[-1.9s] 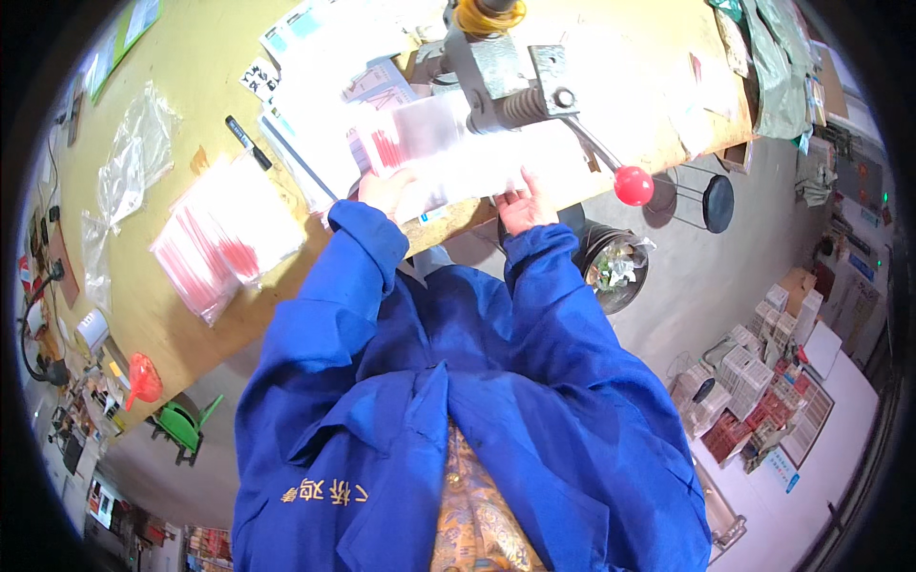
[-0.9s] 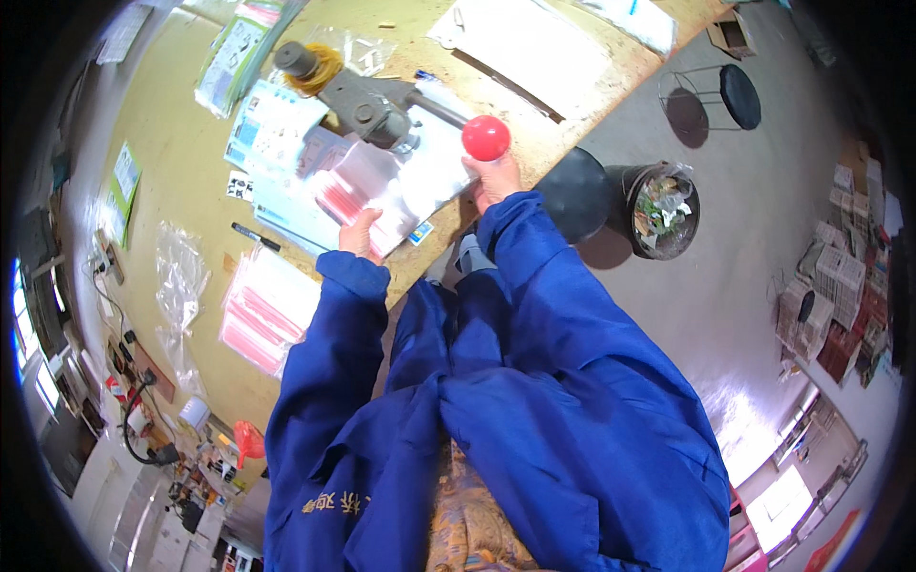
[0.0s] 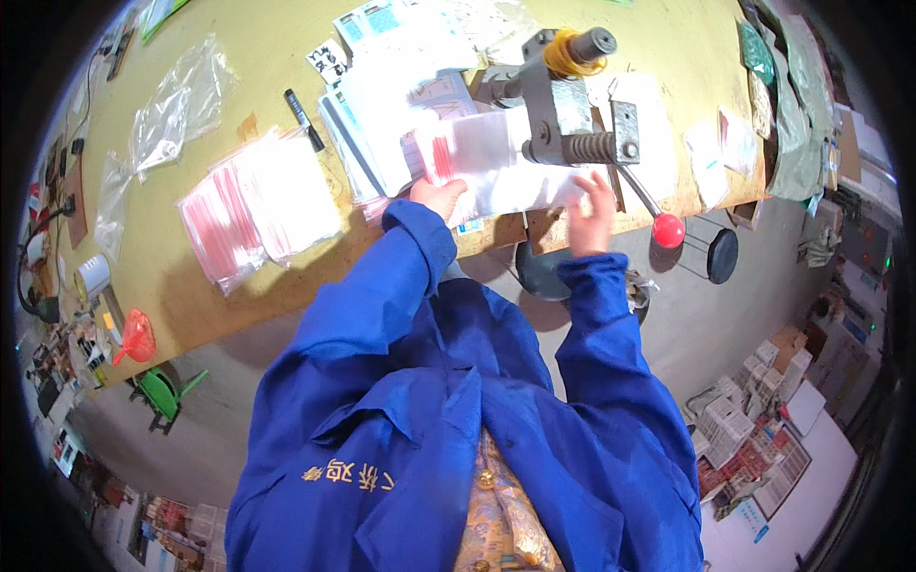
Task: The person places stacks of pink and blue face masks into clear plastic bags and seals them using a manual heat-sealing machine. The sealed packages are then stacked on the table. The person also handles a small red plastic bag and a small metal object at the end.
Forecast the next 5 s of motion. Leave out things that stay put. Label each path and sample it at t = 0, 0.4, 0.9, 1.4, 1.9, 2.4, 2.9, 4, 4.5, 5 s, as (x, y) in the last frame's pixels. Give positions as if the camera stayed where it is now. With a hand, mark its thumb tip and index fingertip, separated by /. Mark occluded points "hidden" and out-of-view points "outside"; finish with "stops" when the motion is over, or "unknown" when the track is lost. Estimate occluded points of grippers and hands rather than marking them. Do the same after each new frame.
press lever with red ball knob: (651, 209) (650, 200) (628, 217) (620, 200) (657, 206) stops
left hand: (463, 186)/(455, 175) (472, 184)/(462, 176) (474, 187)/(465, 180) (469, 190)/(465, 181) (471, 183)/(463, 178) (507, 182)/(509, 164) (521, 167)/(526, 150) (516, 195)/(521, 152) (522, 187)/(520, 158) (448, 228)/(419, 207)
right hand: (577, 198)/(584, 180) (659, 206)/(657, 187) (607, 221)/(609, 228) (557, 185)/(573, 185) (628, 235)/(648, 199) (543, 161)/(547, 142) (548, 170)/(553, 154) (550, 156)/(552, 146) (557, 156)/(556, 145) (539, 183)/(538, 156)

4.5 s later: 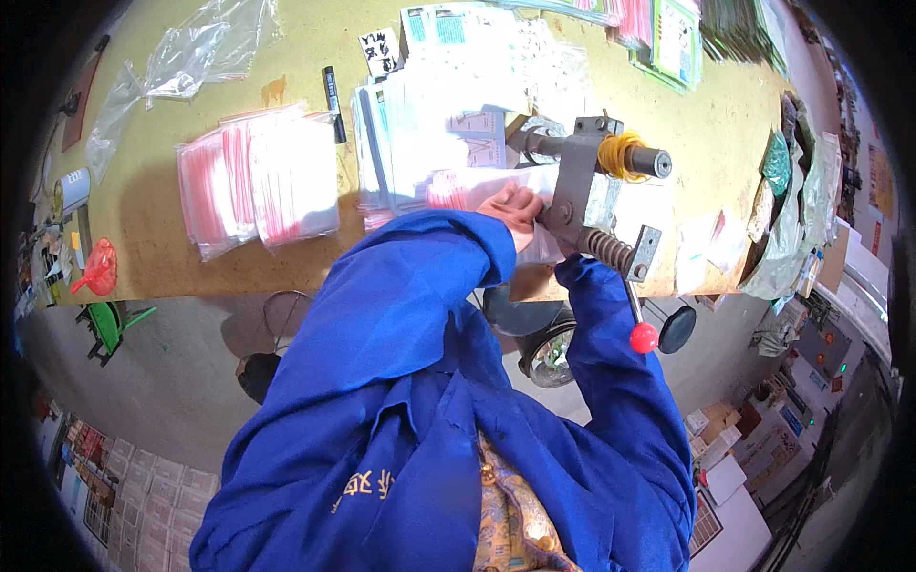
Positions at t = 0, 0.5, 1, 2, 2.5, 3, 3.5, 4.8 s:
stack of clear zip bags with pink strips: (504, 197) (493, 219) (497, 216) (517, 238) (487, 288) (367, 309) (166, 207) (163, 39)
left hand: (520, 237)/(528, 209) (441, 258)/(420, 229) (469, 229)/(456, 223) (484, 250)/(483, 234) (437, 295)/(438, 267) (306, 334)/(292, 306) (157, 241)/(155, 211) (140, 74)/(145, 51)
right hand: (559, 213)/(562, 202) (536, 236)/(543, 211) (528, 241)/(544, 210) (559, 254)/(560, 246) (516, 315)/(526, 293) (448, 297)/(456, 274) (243, 194)/(245, 168) (241, 28)/(248, 17)

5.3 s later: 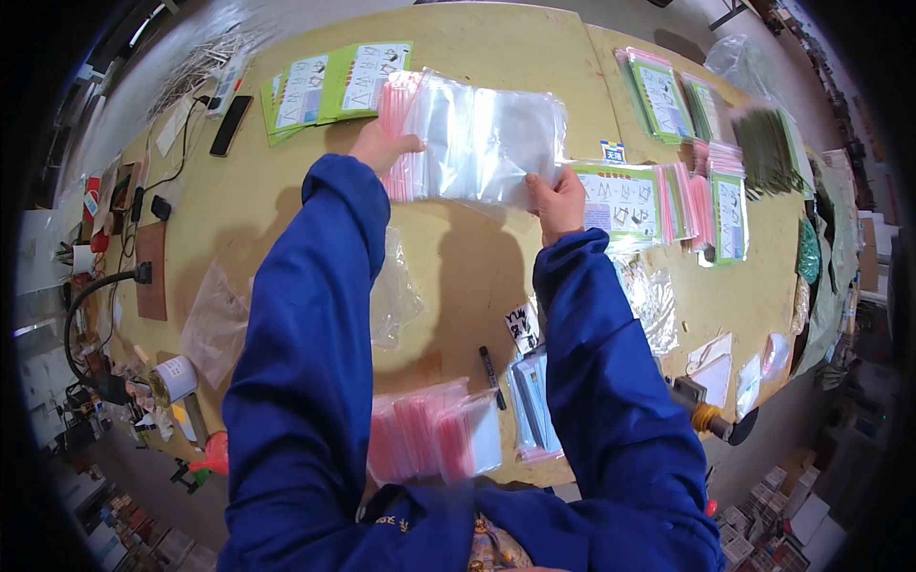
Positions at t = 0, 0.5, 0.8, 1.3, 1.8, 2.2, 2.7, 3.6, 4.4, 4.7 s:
stack of clear zip bags with pink strips: (472, 140) (470, 150) (475, 176) stops
stack of clear zip bags with pink strips: (469, 436) (469, 436) (469, 436) (469, 436) (474, 436) (459, 506) (493, 530) (475, 536) (499, 533) (497, 517)
clear plastic wrapper: (469, 436) (469, 436) (469, 436) (469, 436) (474, 434) (459, 503) (493, 525) (474, 527) (494, 519) (490, 504)
left hand: (421, 146)/(412, 125) (411, 163)/(381, 133) (339, 273)/(315, 241) (442, 461)/(432, 442) (472, 432)/(446, 416) (443, 491)/(435, 473) (458, 495)/(453, 489) (474, 515)/(477, 518) (487, 515)/(482, 523) (500, 518)/(494, 523)
right hand: (525, 181)/(531, 171) (520, 173)/(539, 166) (535, 272)/(552, 251) (483, 450)/(495, 432) (485, 452)/(478, 431) (493, 484)/(486, 469) (496, 512)/(496, 511) (486, 536)/(489, 528) (513, 515)/(515, 508) (503, 493)/(514, 469)

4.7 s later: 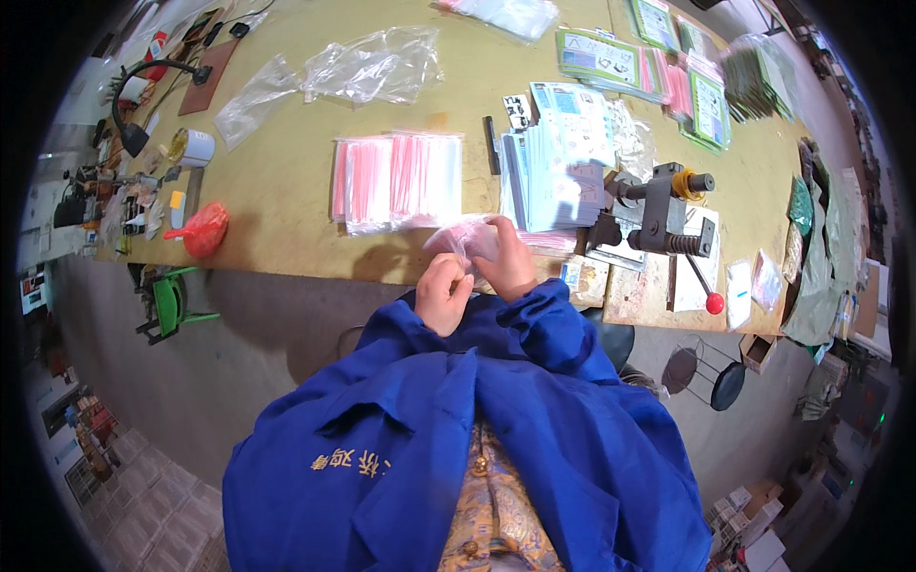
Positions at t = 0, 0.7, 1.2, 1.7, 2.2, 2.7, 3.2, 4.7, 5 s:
stack of clear zip bags with pink strips: (467, 246) (470, 277) (555, 236) (532, 245) (483, 237) (480, 236) (487, 232) (563, 259) (554, 257)
clear plastic wrapper: (461, 246) (470, 272) (364, 167) (302, 88) stops
left hand: (468, 277)/(459, 282) (414, 260)/(415, 257) (282, 155)/(302, 156) (383, 138)/(390, 137) (446, 228)/(475, 232) (459, 237)/(474, 230) (480, 248)/(475, 231) (495, 257)/(517, 186) (541, 256)/(565, 217)
right hand: (476, 258)/(492, 225) (492, 292)/(486, 267) (580, 272)/(579, 249) (560, 281)/(558, 258) (517, 234)/(520, 209) (509, 231)/(491, 236) (484, 244)/(488, 230) (559, 290)/(548, 248) (564, 270)/(554, 230)

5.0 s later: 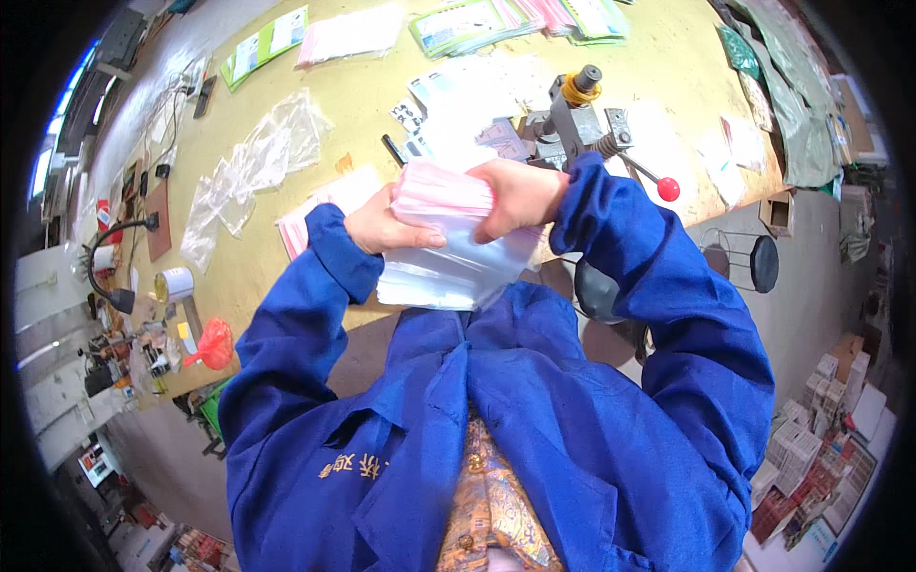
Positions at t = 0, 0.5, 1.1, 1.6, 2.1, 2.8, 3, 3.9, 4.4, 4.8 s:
stack of clear zip bags with pink strips: (451, 236) (429, 253) (419, 210) (405, 216) (421, 265) (435, 269) (433, 265) (401, 336) (445, 309) (534, 253)
left hand: (443, 241)/(456, 192) (370, 242)/(395, 228) (352, 219)/(379, 200) (352, 252)/(338, 215) (359, 281)/(378, 259) (402, 284)/(396, 267) (398, 282)/(396, 267) (367, 387)/(392, 337) (412, 339)/(447, 291) (501, 248)/(514, 236)
right hand: (481, 240)/(458, 208) (490, 176)/(455, 167) (553, 238)/(493, 205) (470, 239)/(472, 211) (473, 263)/(464, 241) (484, 273)/(481, 258) (482, 269)/(478, 255) (481, 300)/(461, 261) (512, 269)/(499, 256) (578, 212)/(577, 217)

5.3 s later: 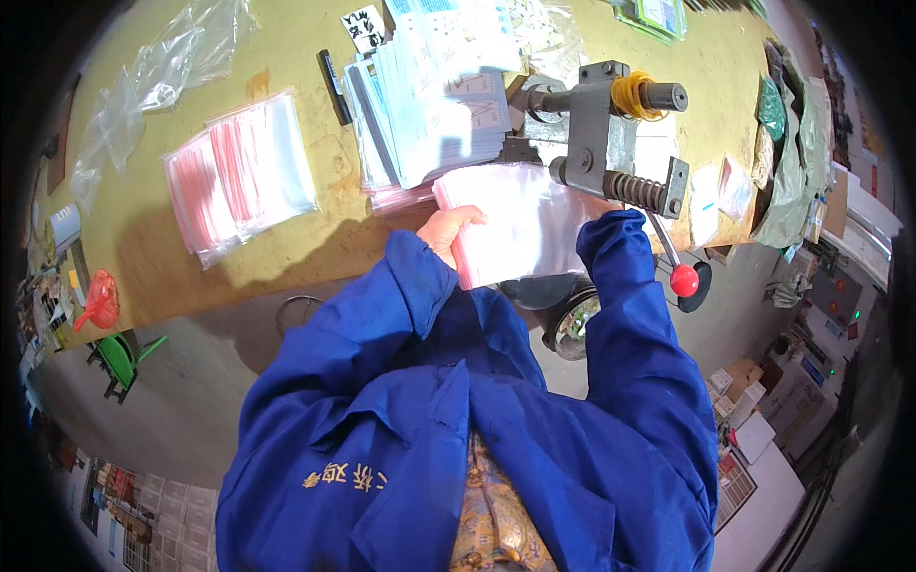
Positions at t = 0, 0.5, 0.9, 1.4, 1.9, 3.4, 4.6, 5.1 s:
stack of clear zip bags with pink strips: (515, 222) (521, 200) (519, 197) (509, 182) (510, 180) (507, 169) (505, 172) (484, 166)
press lever with red ball knob: (671, 255) (671, 255) (671, 255) (671, 255) (671, 255) (630, 238) (668, 252) (668, 252)
left hand: (485, 220)/(495, 211) (501, 211)/(502, 197) (497, 210)/(490, 185) (488, 179)/(480, 169) (488, 178)/(475, 161) (497, 172)/(478, 152) (484, 170)/(461, 151) (470, 168)/(452, 149)
right hand: (573, 178)/(578, 166) (599, 159)/(609, 154) (587, 196)/(584, 199) (565, 213)/(567, 206) (575, 196)/(579, 186) (618, 246)/(628, 233) (542, 181)/(556, 159) (519, 167)/(546, 148)

